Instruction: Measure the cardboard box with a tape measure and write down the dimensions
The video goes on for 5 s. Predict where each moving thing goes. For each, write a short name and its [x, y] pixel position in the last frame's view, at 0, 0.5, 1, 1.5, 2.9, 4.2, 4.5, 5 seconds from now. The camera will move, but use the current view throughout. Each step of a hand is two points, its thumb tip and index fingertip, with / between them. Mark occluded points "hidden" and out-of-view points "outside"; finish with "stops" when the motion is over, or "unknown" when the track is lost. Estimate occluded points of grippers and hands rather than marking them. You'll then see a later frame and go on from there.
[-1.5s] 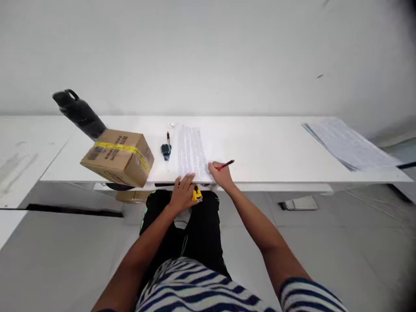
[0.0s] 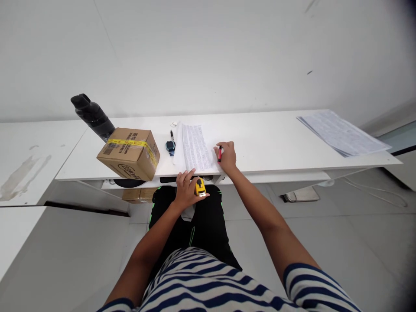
yellow tape measure: [200, 187] [175, 193] [154, 202] [165, 200] [158, 204] [151, 174] [125, 179] [123, 174]
red pen: [220, 153] [201, 154] stops
left hand: [208, 194]/[198, 178] [190, 212]/[170, 177] [156, 220]/[144, 190] [174, 218]/[148, 197] [124, 192]/[123, 205] [96, 132]/[94, 144] [136, 124]/[133, 130] [141, 132]/[138, 136]
right hand: [216, 147]/[215, 145] [188, 203]/[171, 188] [155, 205]/[157, 195] [167, 198]/[164, 191] [160, 211]/[157, 196] [138, 186]/[145, 164] [112, 191]/[118, 165] [103, 187]/[118, 161]

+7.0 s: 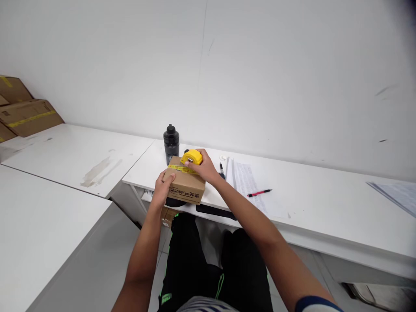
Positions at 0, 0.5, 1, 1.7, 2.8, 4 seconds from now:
yellow tape measure: [192, 158] [176, 161] [188, 165] [205, 168] [219, 173] [215, 187]
left hand: [174, 174]/[172, 170] [173, 174]/[173, 172] [173, 172]/[164, 163] [170, 173]/[169, 164] stops
right hand: [186, 163]/[192, 154] [174, 168]/[174, 157] [187, 173]/[188, 163] [204, 175]/[207, 167] [218, 181]/[220, 172] [211, 194]/[218, 187]

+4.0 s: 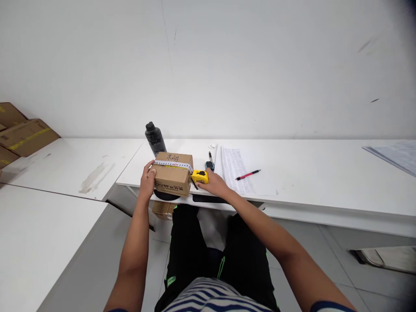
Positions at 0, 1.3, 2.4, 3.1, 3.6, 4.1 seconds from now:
yellow tape measure: [200, 177] [198, 181] [197, 182] [200, 167] [177, 163] [160, 159]
right hand: [197, 184]/[204, 177] [195, 187]/[203, 182] [194, 189]/[202, 183] [198, 173]/[197, 157] [177, 168]/[172, 154] [161, 164]/[158, 150]

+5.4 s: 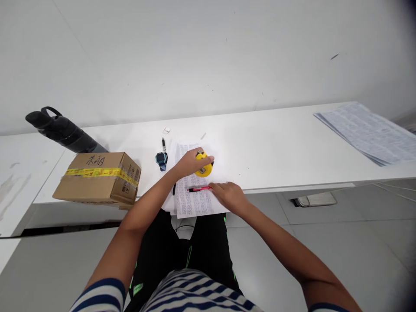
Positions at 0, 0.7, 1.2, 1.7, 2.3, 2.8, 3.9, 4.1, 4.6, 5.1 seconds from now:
yellow tape measure: [203, 166] [207, 166] [207, 166] [207, 166] [207, 166] [207, 166] [206, 165] [206, 170] [200, 163] [129, 216]
red pen: [201, 188] [216, 134] [216, 136] [217, 136] [217, 136] [218, 137] [218, 135] [211, 145] [191, 143] [167, 174]
left hand: [211, 160]/[202, 162] [216, 164]/[208, 164] [217, 163]/[209, 164] [217, 163]/[209, 164] [217, 162]/[209, 164] [217, 163]/[209, 164] [217, 163]/[209, 164] [215, 163]/[207, 164] [209, 165]/[200, 164] [95, 215]/[116, 203]
right hand: [212, 190]/[209, 186] [201, 132]/[205, 142] [202, 137]/[208, 143] [204, 137]/[207, 143] [204, 137]/[210, 143] [204, 137]/[210, 143] [204, 135]/[208, 143] [200, 136]/[200, 136] [195, 140]/[187, 134] [126, 233]/[138, 204]

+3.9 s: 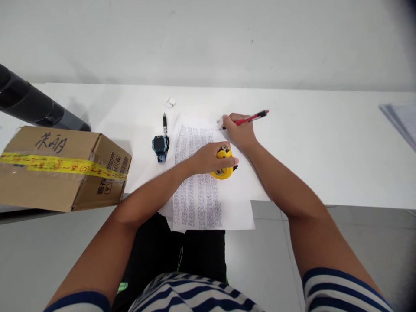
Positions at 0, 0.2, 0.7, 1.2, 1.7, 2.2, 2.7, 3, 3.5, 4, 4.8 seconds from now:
yellow tape measure: [223, 164] [221, 170] [216, 163] [78, 296] [122, 226] [134, 171] [111, 175] [112, 181] [130, 185] [127, 190] [62, 120]
small cardboard box with yellow tape: [66, 168] [66, 168] [66, 168] [66, 168] [66, 168] [101, 176] [95, 181] [94, 180] [92, 182] [85, 185] [62, 205]
red pen: [246, 120] [231, 135] [203, 127] [187, 175] stops
left hand: [240, 164]/[227, 163] [236, 164]/[223, 162] [230, 168]/[216, 163] unknown
right hand: [224, 118]/[227, 130] [218, 120]/[217, 119] [210, 125]/[200, 113] [81, 306]/[111, 236] [124, 250]/[145, 198] [123, 203]/[138, 160] [100, 207]/[105, 166] [100, 219]/[103, 178] [120, 221]/[138, 175] [118, 228]/[119, 183] [75, 103]/[79, 85]

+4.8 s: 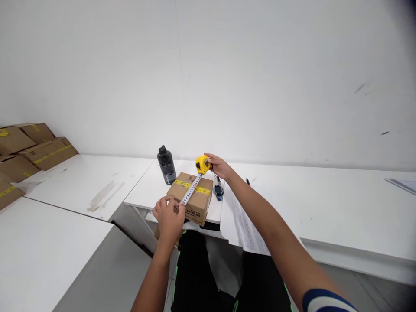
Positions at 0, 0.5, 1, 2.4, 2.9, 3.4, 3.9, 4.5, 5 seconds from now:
yellow tape measure: [203, 165] [200, 166] [201, 167] [201, 167] [201, 166] [202, 166] [226, 211] [237, 225] [234, 224]
small cardboard box with yellow tape: [190, 198] [192, 195] [193, 194] [192, 196] [191, 196] [190, 197] [190, 195] [196, 194] [180, 192]
left hand: [181, 204]/[180, 210] [185, 198]/[190, 193] [187, 201]/[193, 192] [186, 203]/[193, 194] [186, 203]/[192, 194] [189, 205]/[193, 194] [201, 232]/[206, 225] [207, 212]/[195, 187] [168, 188]/[165, 191]
right hand: [207, 160]/[203, 155] [204, 161]/[200, 158] [195, 172]/[200, 160] [197, 173]/[202, 156] [199, 173]/[204, 157] [199, 173]/[204, 158] [215, 221]/[238, 203] [239, 224]/[235, 221] [249, 214]/[228, 220]

